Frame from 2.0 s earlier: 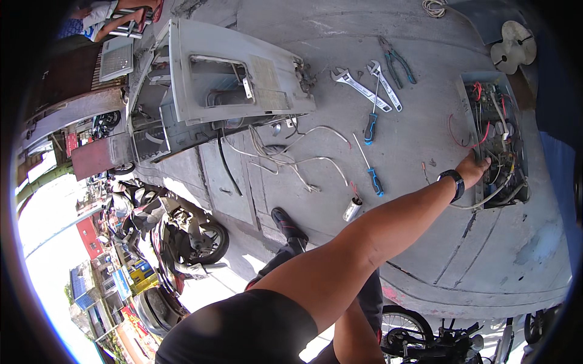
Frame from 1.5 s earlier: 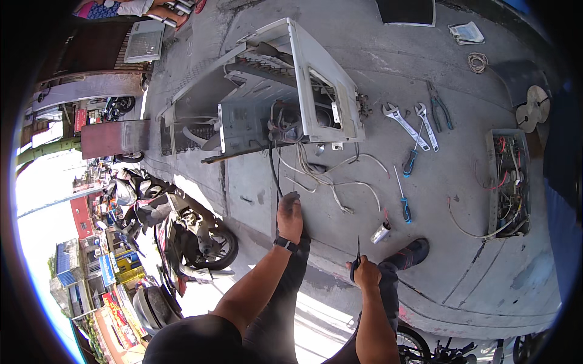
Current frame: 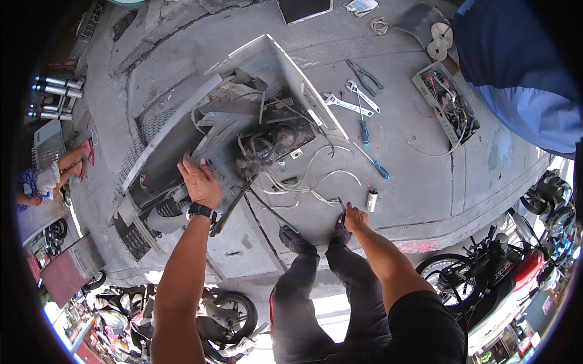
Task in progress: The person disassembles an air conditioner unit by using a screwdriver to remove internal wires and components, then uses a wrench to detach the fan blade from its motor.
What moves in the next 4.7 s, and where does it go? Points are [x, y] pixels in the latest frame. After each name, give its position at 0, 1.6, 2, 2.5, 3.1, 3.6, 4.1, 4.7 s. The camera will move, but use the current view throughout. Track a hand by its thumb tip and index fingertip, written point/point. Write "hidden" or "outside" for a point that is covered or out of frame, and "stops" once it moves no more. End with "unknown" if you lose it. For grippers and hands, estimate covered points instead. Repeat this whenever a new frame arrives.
blue-handled scissors: [344, 213] [322, 177] stops
long screwdriver with blue and black handle: [373, 163] [377, 161] [376, 164] [281, 181] [259, 162] [265, 151] [279, 143] [264, 156]
left hand: [201, 161]/[187, 151] [193, 147]/[181, 135] [198, 150]/[187, 136] [200, 147]/[190, 133] stops
right hand: [342, 217]/[350, 208] [384, 168]/[384, 163] [379, 168]/[383, 165] [298, 196]/[303, 179] [274, 172]/[279, 155] [280, 163]/[283, 148] [295, 152]/[294, 138] [280, 158]/[280, 154]

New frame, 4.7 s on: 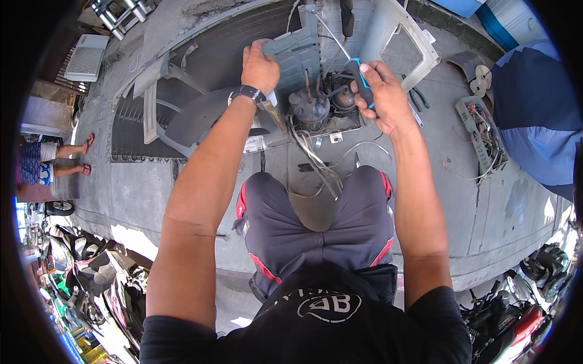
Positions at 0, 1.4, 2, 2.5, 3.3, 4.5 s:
right hand: [365, 66]/[362, 70] [358, 68]/[351, 63] [354, 76]/[356, 64] [353, 70]/[355, 63] [366, 72]/[356, 70] [353, 77]/[363, 64]

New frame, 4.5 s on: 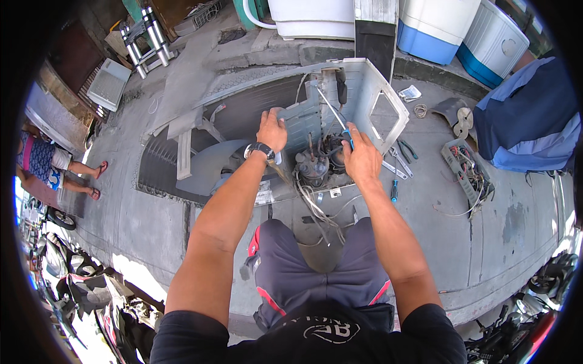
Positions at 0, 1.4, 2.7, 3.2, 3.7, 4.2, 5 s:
long screwdriver with blue and black handle: [343, 126] [332, 130] [347, 134] [351, 135] [347, 141] [339, 170] [334, 154]
left hand: [281, 119]/[280, 110] [308, 99]/[304, 102] [334, 105]/[324, 108] [327, 95]/[319, 102] [316, 86]/[317, 88] [308, 129]/[311, 127] [330, 138]/[325, 138]
right hand: [345, 139]/[353, 127] [336, 144]/[339, 134] [355, 150]/[359, 140] [359, 151]/[360, 144] [357, 161]/[361, 150] [343, 184]/[344, 184] [338, 166]/[340, 164]

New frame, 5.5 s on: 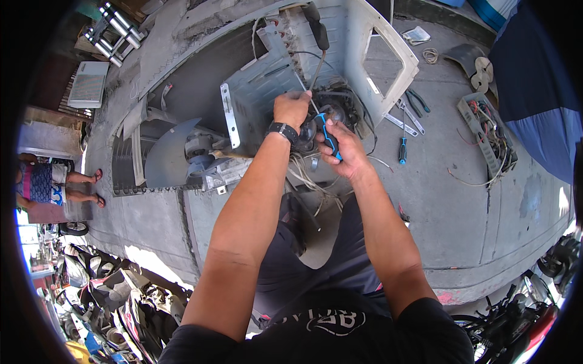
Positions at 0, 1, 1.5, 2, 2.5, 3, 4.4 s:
long screwdriver with blue and black handle: [318, 114] [322, 113] [322, 118] [321, 119] [321, 115] [321, 115] [338, 132]
left hand: [309, 92]/[306, 96] [294, 75]/[294, 77] [298, 76]/[298, 78] [296, 78]/[295, 78] [297, 76]/[298, 77] [300, 74]/[302, 75] [307, 68]/[309, 74]
right hand: [327, 124]/[325, 124] [328, 132]/[332, 121] [328, 135]/[330, 125] [328, 132]/[333, 121] [326, 132]/[327, 123] [329, 128]/[329, 124] [337, 137]/[343, 125]

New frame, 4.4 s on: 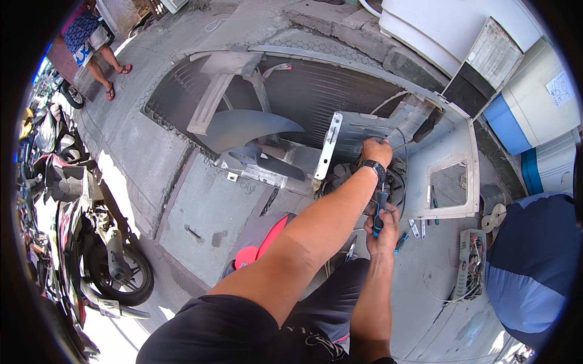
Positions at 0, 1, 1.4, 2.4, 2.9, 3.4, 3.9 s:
long screwdriver with blue and black handle: [379, 209] [385, 198] [388, 196] [392, 238] [383, 192] stops
left hand: [387, 141]/[383, 145] [387, 139]/[383, 144] [387, 142]/[383, 148] [373, 135]/[372, 138] [378, 143]/[381, 142] stops
right hand: [376, 212]/[386, 206] [384, 209]/[398, 202] [389, 209]/[389, 207] [388, 256]/[388, 251] [378, 207]/[376, 206] [375, 208]/[371, 207] [366, 207]/[368, 201]

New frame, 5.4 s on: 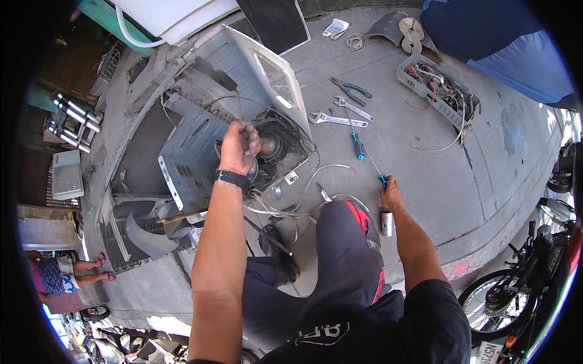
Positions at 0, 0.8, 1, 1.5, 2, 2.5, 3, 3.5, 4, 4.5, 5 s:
long screwdriver with blue and black handle: [379, 173] [379, 162] [388, 152] [367, 179] stops
left hand: [243, 122]/[248, 128] [335, 192]/[338, 174] [217, 186]/[212, 164] [159, 293]/[154, 286] [203, 308]/[199, 303] outside outside outside outside outside outside
right hand: [381, 188]/[387, 179] [373, 174]/[370, 171] [383, 164]/[383, 160] [358, 108]/[353, 100] [365, 117]/[363, 106] [485, 323]/[488, 316] outside outside outside unknown

